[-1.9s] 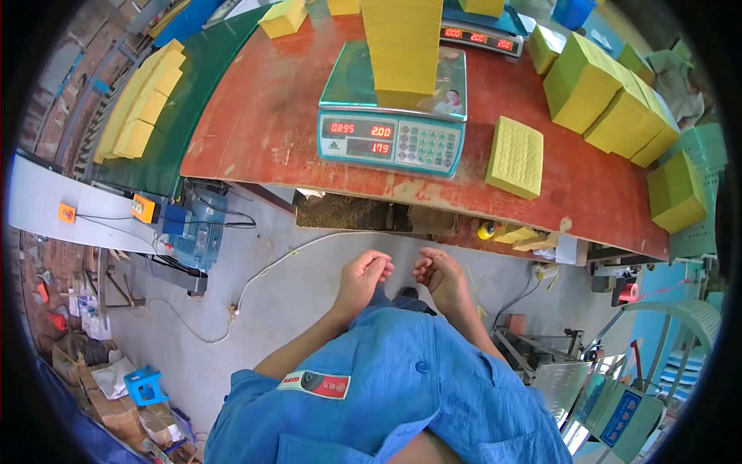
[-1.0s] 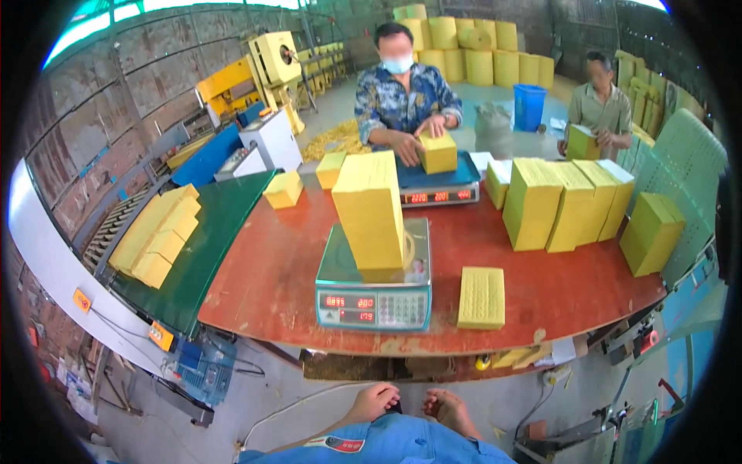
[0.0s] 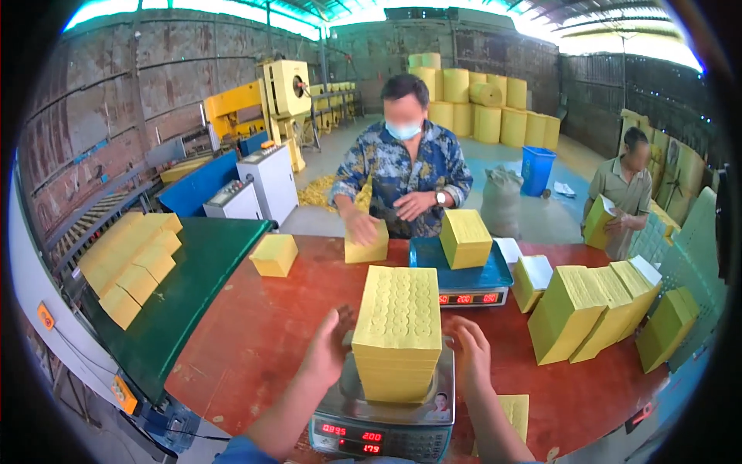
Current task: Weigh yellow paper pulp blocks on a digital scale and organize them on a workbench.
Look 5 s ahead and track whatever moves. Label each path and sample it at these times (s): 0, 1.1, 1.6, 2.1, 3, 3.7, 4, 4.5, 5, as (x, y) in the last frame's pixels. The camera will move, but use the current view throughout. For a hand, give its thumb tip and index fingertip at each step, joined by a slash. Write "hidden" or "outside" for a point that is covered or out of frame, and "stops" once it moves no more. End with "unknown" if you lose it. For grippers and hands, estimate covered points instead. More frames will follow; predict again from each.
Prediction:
tall stack of yellow paper blocks: (397, 334) (402, 367) (425, 369) (451, 388) (610, 367) (653, 348) (631, 351) (640, 338) (644, 333)
left hand: (333, 314)/(349, 305) (394, 337)/(406, 346) (418, 341)/(430, 350) (442, 359)/(449, 365) (627, 352)/(614, 356) (649, 365)/(667, 320) (621, 372)/(649, 343) (635, 354)/(660, 321) (636, 351)/(661, 320)
right hand: (463, 329)/(454, 321) (475, 389)/(467, 382) (459, 426)/(440, 425) (480, 439)/(468, 429) (628, 383)/(619, 380) (627, 410)/(627, 407) (601, 407)/(602, 407) (618, 384)/(617, 390) (620, 380)/(620, 382)

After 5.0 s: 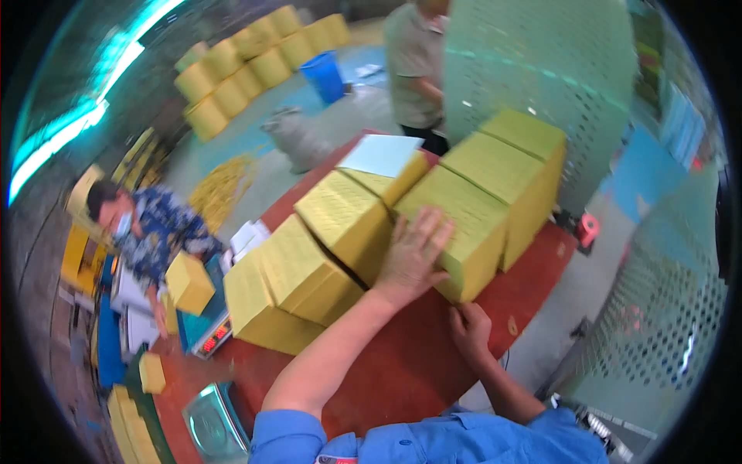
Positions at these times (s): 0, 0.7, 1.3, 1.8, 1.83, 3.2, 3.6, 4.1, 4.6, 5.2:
left hand: (444, 277)/(453, 225) (468, 336)/(474, 306) outside outside outside outside stops
right hand: (455, 311)/(457, 311) (471, 298)/(468, 288) (334, 422)/(333, 426) outside outside outside outside outside outside outside

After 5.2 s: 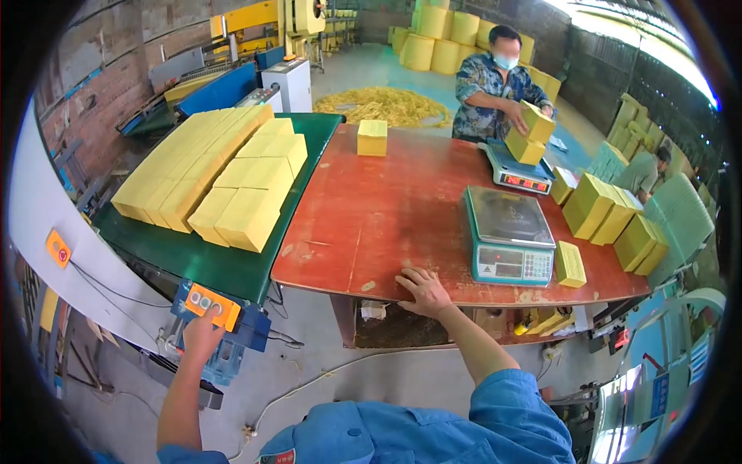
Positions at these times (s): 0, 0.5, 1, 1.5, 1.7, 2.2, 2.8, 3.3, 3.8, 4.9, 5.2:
left hand: (221, 330)/(214, 310) (223, 335)/(216, 314) (215, 336)/(209, 313) (215, 330)/(207, 311) (212, 328)/(206, 309) (220, 330)/(213, 307) (218, 334)/(210, 312) (212, 335)/(206, 312) (212, 334)/(207, 310) (252, 282)/(243, 265) (464, 229)/(462, 209)
right hand: (402, 304)/(398, 278) (407, 303)/(401, 273) (400, 304)/(397, 273) (399, 302)/(395, 272) (399, 303)/(394, 273) (407, 303)/(403, 273) (404, 302)/(401, 273) (402, 303)/(405, 283) (403, 303)/(408, 283) (435, 322)/(427, 322) (441, 329)/(430, 329)

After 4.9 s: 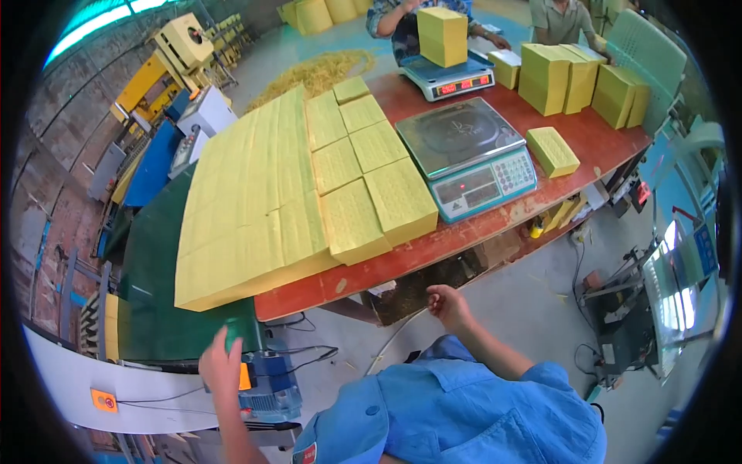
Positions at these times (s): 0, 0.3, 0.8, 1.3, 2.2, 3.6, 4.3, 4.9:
yellow paper block: (401, 201) (401, 201) (403, 213) (431, 254) (444, 277) (488, 113) stops
yellow paper block: (378, 147) (378, 147) (378, 147) (378, 147) (378, 147) (378, 147) (384, 164) (385, 169)
left hand: (240, 344)/(227, 333) (413, 186)/(400, 165) (409, 191)/(399, 177) (443, 233)/(429, 215) (410, 274)/(395, 257) (508, 143)/(502, 127) (383, 141)/(377, 139) (379, 155)/(372, 151)
right hand: (439, 287)/(431, 290) (447, 294)/(436, 298) (446, 283)/(433, 287) (459, 265)/(440, 275) (491, 253)/(463, 258) (474, 105)/(468, 98) (416, 237)/(417, 233) (417, 204)/(422, 203)

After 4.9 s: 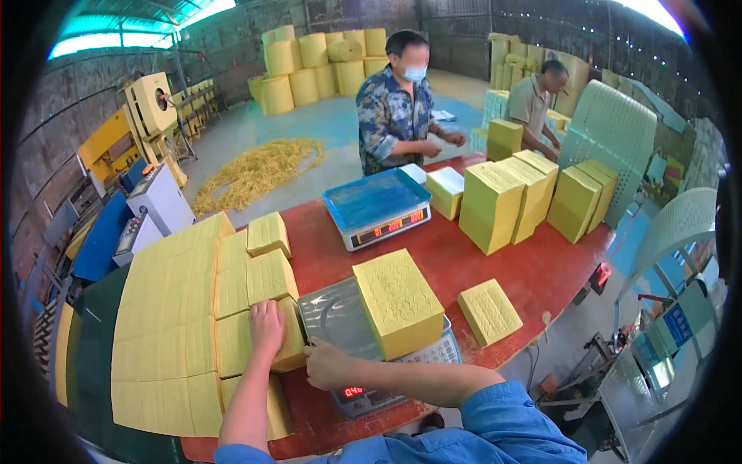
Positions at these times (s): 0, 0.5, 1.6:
yellow paper block: (285, 335) (289, 333) (296, 370)
left hand: (283, 313)/(276, 306) (289, 309)/(282, 301) (281, 418)/(257, 396)
right hand: (318, 378)/(325, 374) (328, 380)/(336, 372) (266, 339)/(262, 316)

